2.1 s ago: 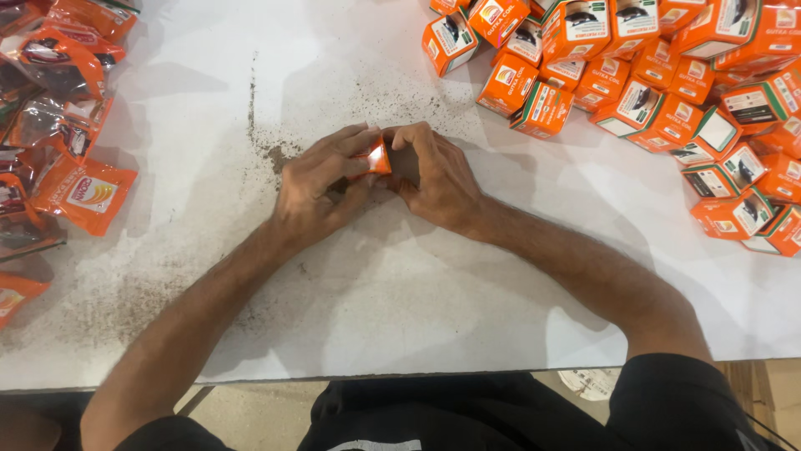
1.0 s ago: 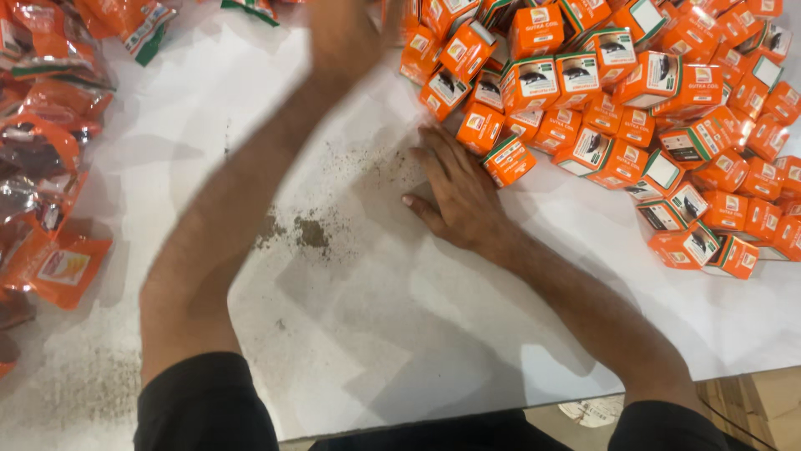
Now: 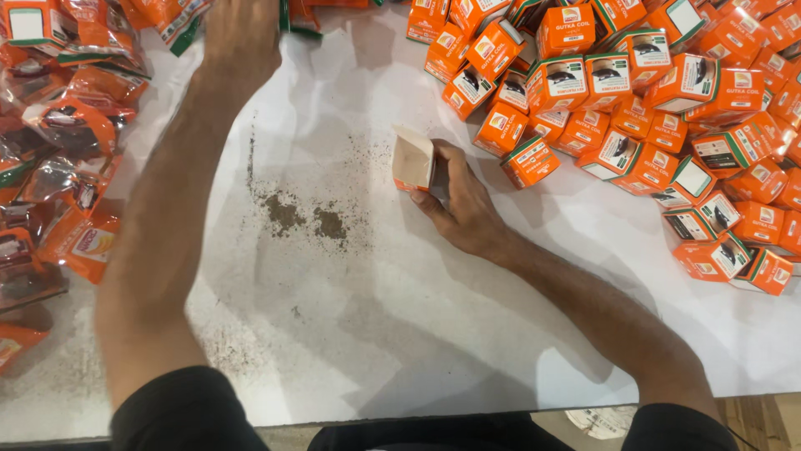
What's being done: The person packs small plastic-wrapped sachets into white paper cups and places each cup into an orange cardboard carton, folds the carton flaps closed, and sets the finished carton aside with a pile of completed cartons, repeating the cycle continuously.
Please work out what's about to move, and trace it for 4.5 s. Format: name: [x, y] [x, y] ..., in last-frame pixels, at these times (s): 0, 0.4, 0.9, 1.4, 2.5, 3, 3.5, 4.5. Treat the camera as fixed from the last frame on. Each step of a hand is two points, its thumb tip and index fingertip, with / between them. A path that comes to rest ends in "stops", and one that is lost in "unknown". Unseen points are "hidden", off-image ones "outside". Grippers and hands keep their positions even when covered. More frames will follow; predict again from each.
orange cardboard carton: [413, 163] [386, 201] [381, 197] [381, 194] [390, 194] [452, 108] [430, 116] [430, 116]
orange cardboard carton: hidden hidden hidden hidden hidden hidden [311, 21] [375, 191]
orange and green plastic sachet: hidden [330, 189] [381, 203] [384, 194] hidden hidden hidden hidden
orange and green plastic sachet: [298, 15] [298, 15] [298, 15] [298, 15] [298, 15] [298, 15] [298, 15] [382, 205]
left hand: [274, 42]/outside [333, 202]/[321, 200] [384, 221]/[381, 203] [378, 187]/[372, 183] [391, 215]/[386, 200] [308, 121]/[297, 81] [312, 50]/[305, 3] [375, 216]/[379, 195]
right hand: [412, 194]/[432, 146] [394, 230]/[400, 183] [398, 232]/[401, 186] [391, 227]/[403, 178] [399, 219]/[417, 187] [425, 151]/[472, 103] [399, 211]/[426, 130] [400, 217]/[395, 176]

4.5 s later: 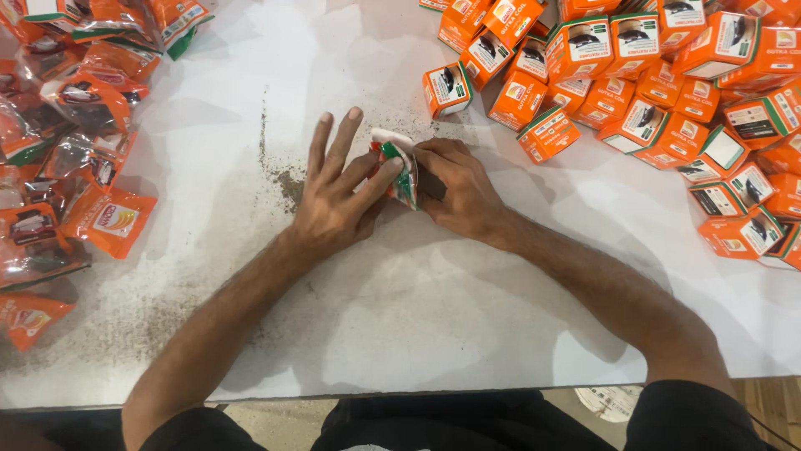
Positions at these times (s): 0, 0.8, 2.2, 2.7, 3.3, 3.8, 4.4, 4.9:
orange cardboard carton: [393, 160] [392, 163] [491, 47] [474, 121] stops
orange cardboard carton: hidden hidden hidden [370, 98] [399, 161] [392, 156] [386, 164] [381, 167]
orange and green plastic sachet: [399, 175] [385, 165] hidden hidden hidden hidden hidden hidden
orange and green plastic sachet: hidden hidden hidden hidden [246, 61] [395, 179] [386, 167] [377, 170]
left hand: [389, 194]/[393, 171] [393, 173]/[396, 155] [299, 62]/[279, 13] [363, 103]/[349, 50] [268, 91]/[245, 56] [398, 194]/[394, 167] [385, 162]/[369, 136] [362, 162]/[373, 162]
right hand: [414, 195]/[409, 153] [405, 195]/[394, 156] [446, 114]/[506, 58] [425, 171]/[408, 114] [401, 190]/[404, 132] [403, 195]/[404, 151] [402, 199]/[403, 144] [403, 193]/[391, 152]

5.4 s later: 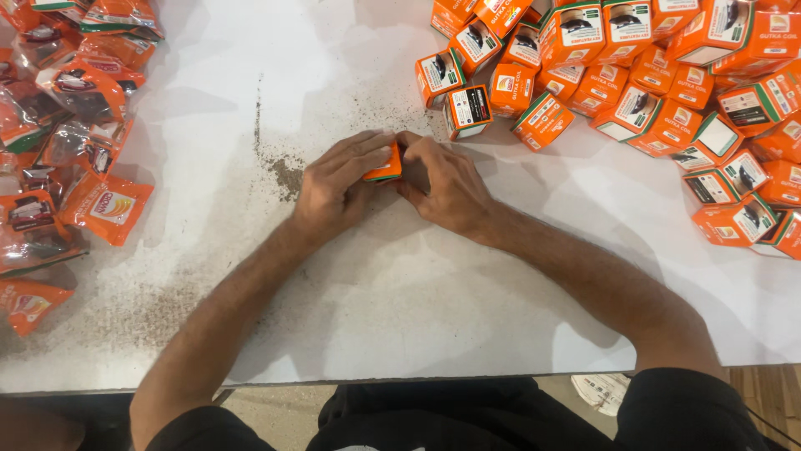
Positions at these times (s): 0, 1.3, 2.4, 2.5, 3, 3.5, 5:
orange cardboard carton: [383, 163] [471, 42] stops
orange cardboard carton: hidden hidden [379, 162] [382, 164] [366, 164] [366, 169] [389, 183]
orange and green plastic sachet: hidden hidden [383, 196] [381, 197] [372, 173] [370, 169] hidden
right hand: [397, 186]/[409, 151] [385, 182]/[401, 119] [393, 193]/[387, 153] [392, 194]/[385, 152] [382, 199]/[385, 147] [385, 196]/[381, 151] [391, 192]/[390, 139]

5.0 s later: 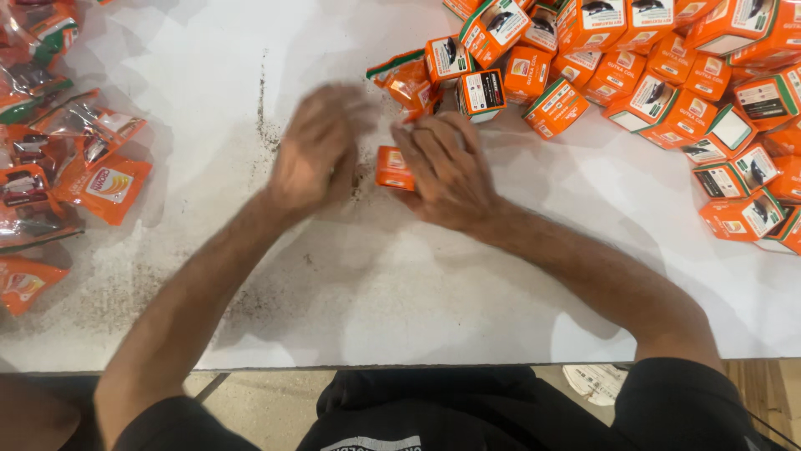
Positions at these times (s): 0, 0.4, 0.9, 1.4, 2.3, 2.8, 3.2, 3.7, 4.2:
orange cardboard carton: [396, 168] [433, 105] [480, 63] stops
orange cardboard carton: hidden hidden hidden hidden [409, 172] [385, 158] [384, 154] [386, 158] [395, 159]
orange and green plastic sachet: [404, 81] [397, 78] [126, 30] [243, 13] stops
orange and green plastic sachet: hidden hidden hidden hidden [395, 171] [383, 156] [377, 154] hidden hidden
left hand: [366, 143]/[386, 113] [386, 96]/[388, 61] [158, 48]/[132, 6] unknown
right hand: [395, 178]/[397, 122] [426, 119]/[419, 57] [331, 121]/[327, 56] [327, 120]/[321, 87] [400, 192]/[399, 146] [399, 193]/[399, 138] [405, 184]/[393, 139] [404, 182]/[400, 154] [402, 183]/[415, 143]

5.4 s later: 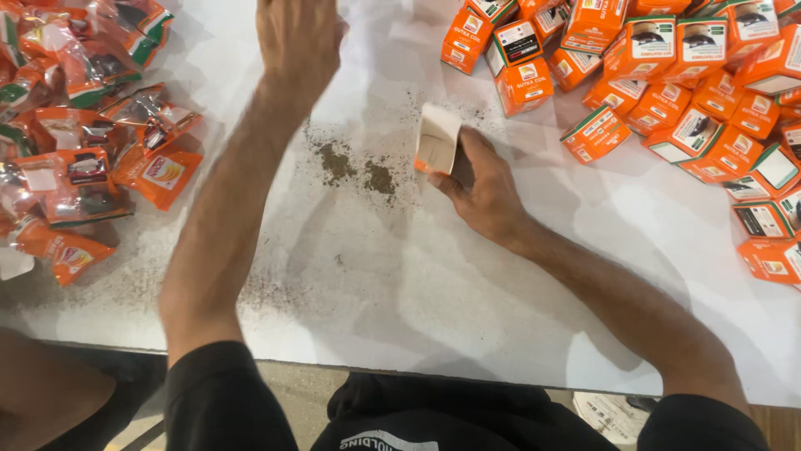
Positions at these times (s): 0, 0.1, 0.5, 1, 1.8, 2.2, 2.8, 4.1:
orange cardboard carton: [437, 142] [434, 149] [442, 156] [427, 152] [411, 164] [419, 171] [419, 174] hidden
orange and green plastic sachet: hidden hidden [432, 174] [419, 155] [408, 168] hidden hidden hidden
right hand: [431, 175]/[448, 130] [429, 178]/[444, 139] [432, 186]/[444, 152] [435, 189]/[438, 150] [432, 195]/[419, 153] [432, 195]/[439, 164] [427, 199]/[433, 158] [431, 178]/[456, 123]

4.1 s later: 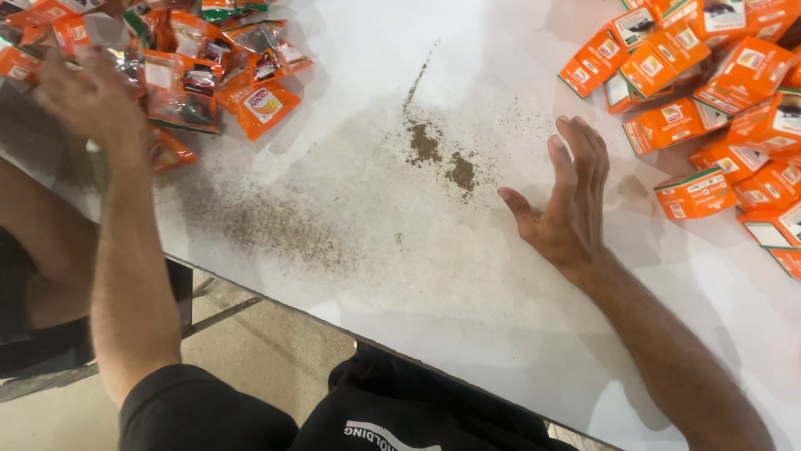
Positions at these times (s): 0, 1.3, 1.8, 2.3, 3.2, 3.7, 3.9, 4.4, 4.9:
orange cardboard carton: hidden hidden hidden outside [508, 198] [515, 204] [514, 202] [505, 201] [494, 199]
orange and green plastic sachet: [259, 104] [259, 104] [259, 104] [259, 104] [429, 61] [527, 238] [518, 215] [518, 211] [499, 201]
right hand: [503, 188]/[557, 142] [512, 224]/[531, 174] [496, 228]/[503, 181] [485, 209]/[492, 163] [499, 220]/[522, 170] [513, 232]/[524, 204] [516, 230]/[531, 198] [501, 233]/[524, 189] [486, 235]/[536, 184]

